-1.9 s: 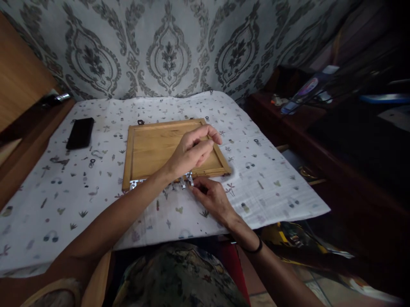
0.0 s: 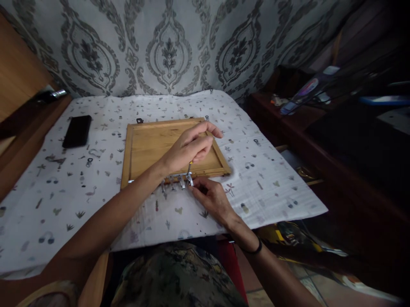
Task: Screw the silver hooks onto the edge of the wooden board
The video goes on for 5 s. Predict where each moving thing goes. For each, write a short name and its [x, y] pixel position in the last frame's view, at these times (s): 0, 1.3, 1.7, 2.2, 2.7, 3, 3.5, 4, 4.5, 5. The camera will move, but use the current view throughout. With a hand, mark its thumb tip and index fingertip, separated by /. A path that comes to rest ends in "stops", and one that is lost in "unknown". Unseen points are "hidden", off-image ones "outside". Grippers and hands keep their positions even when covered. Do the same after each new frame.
yellow and black screwdriver: [190, 165] [197, 142] [194, 165] [190, 141] [195, 167] [195, 167] [196, 141] [192, 137] [193, 144] [192, 145]
silver hook rail: [168, 182] [153, 182] [168, 181] [147, 183] [168, 181] [170, 183] [169, 183] [171, 183] [146, 183] [146, 183]
left hand: [217, 136]/[218, 138] [224, 128]/[212, 138] [235, 137]/[218, 148] [212, 119]/[206, 141] [236, 132]/[216, 152] [229, 127]/[213, 146] [226, 124]/[214, 147] [227, 120]/[211, 144] [222, 126]/[210, 149] [221, 127]/[209, 150]

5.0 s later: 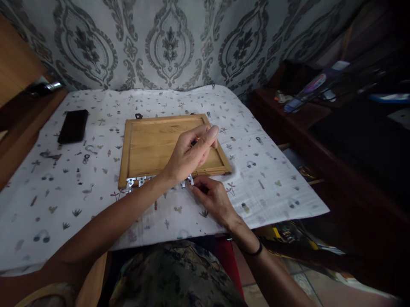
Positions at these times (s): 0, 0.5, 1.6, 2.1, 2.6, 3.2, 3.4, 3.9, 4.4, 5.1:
yellow and black screwdriver: [194, 142] [200, 147] [200, 141] [190, 140] [188, 140] [200, 149] [201, 148] [196, 146] [202, 143] [207, 144]
silver hook rail: [145, 182] [145, 182] [144, 181] [145, 182] [144, 183] [144, 182] [142, 182] [156, 181] [144, 181] [145, 181]
left hand: [226, 124]/[212, 149] [235, 134]/[221, 154] [237, 131]/[222, 145] [220, 121]/[209, 140] [216, 120]/[206, 139] [228, 143]/[225, 151] [229, 143]/[226, 153] [225, 131]/[214, 143] [228, 135]/[223, 146] [246, 132]/[224, 150]

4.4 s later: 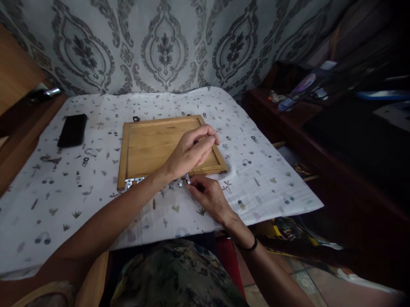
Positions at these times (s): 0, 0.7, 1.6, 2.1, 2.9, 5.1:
yellow and black screwdriver: [195, 142] [199, 143] [181, 135] [182, 138] [192, 140] hidden
silver hook rail: [142, 182] [143, 182] [141, 182] [142, 182] [166, 183] [146, 183]
left hand: [219, 135]/[215, 145] [233, 131]/[216, 149] [203, 118]/[197, 135] [206, 121]/[199, 138] [211, 129]/[206, 137] unknown
right hand: [186, 184]/[187, 188] [186, 185]/[188, 188] [186, 185]/[187, 188] [186, 185]/[187, 188] [186, 185]/[188, 188] [155, 202]/[150, 189]

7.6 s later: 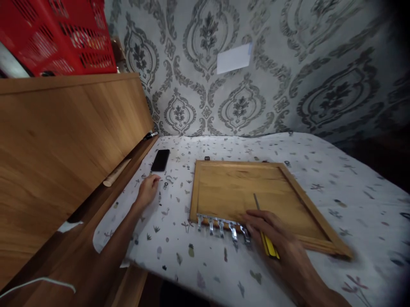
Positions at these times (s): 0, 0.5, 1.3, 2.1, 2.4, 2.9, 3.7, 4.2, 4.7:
yellow and black screwdriver: [266, 235] [255, 238] [259, 241] [293, 240] [337, 274] outside [313, 283] [306, 276] [309, 281]
silver hook rail: [227, 227] [227, 226] [228, 226] [244, 234] [262, 244] [285, 254] [261, 241] [267, 239] [264, 243]
left hand: [156, 181]/[161, 180] [160, 181]/[163, 183] [174, 180]/[176, 180] [251, 228]/[242, 223] [277, 238]/[267, 223] [293, 257]/[286, 246] [294, 241]/[284, 234] [274, 228]/[282, 236] [252, 233]/[281, 241]
right hand: [251, 226]/[239, 216] [239, 226]/[229, 219] [241, 228]/[233, 222] [265, 225]/[256, 231] [288, 246]/[286, 248] [310, 288]/[302, 284] [308, 269]/[295, 249] [305, 271]/[288, 255] [303, 268]/[290, 261]

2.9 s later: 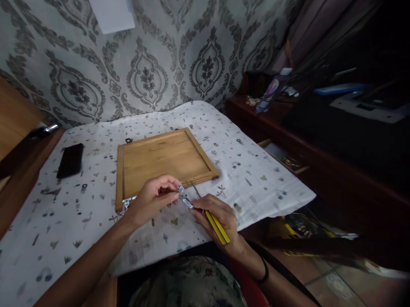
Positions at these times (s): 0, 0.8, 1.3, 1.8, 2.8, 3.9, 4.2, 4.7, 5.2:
yellow and black screwdriver: [213, 221] [202, 201] [200, 199] [199, 202] [209, 195] [198, 194] [196, 196] [194, 197] [194, 198]
left hand: [182, 194]/[181, 188] [190, 181]/[186, 179] [179, 179]/[185, 182] [169, 190]/[186, 185] [170, 186]/[190, 193] [170, 191]/[188, 182] [167, 190]/[188, 182] [171, 190]/[189, 182] [172, 189]/[189, 182]
right hand: [192, 208]/[188, 209] [199, 194]/[192, 186] [200, 196]/[191, 192] [197, 195]/[190, 196] [202, 189]/[197, 189] [197, 191]/[191, 193] [196, 193]/[190, 196] [198, 194]/[190, 200] [199, 196]/[188, 198]

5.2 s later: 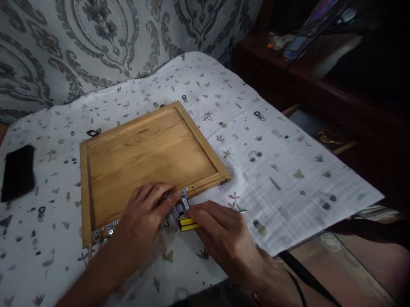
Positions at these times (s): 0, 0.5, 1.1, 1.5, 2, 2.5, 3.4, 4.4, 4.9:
yellow and black screwdriver: [191, 223] [327, 191] [217, 171] [208, 173] [201, 183] [203, 186] [227, 175] hidden [214, 177]
silver hook rail: [163, 217] [160, 214] [162, 213] [161, 214] [161, 214] [162, 212] [162, 209] stops
left hand: [159, 208]/[183, 193] [159, 211]/[182, 194] [169, 210]/[182, 194] [171, 211]/[181, 194] [169, 209]/[180, 196] [170, 208]/[179, 196] [168, 206]/[180, 195] [164, 206]/[180, 197] [164, 203]/[179, 196]
right hand: [199, 218]/[183, 223] [298, 163]/[300, 216] [241, 124]/[226, 187] [205, 141]/[219, 191] [189, 158]/[215, 203] [194, 157]/[220, 203] [235, 141]/[234, 196] unknown

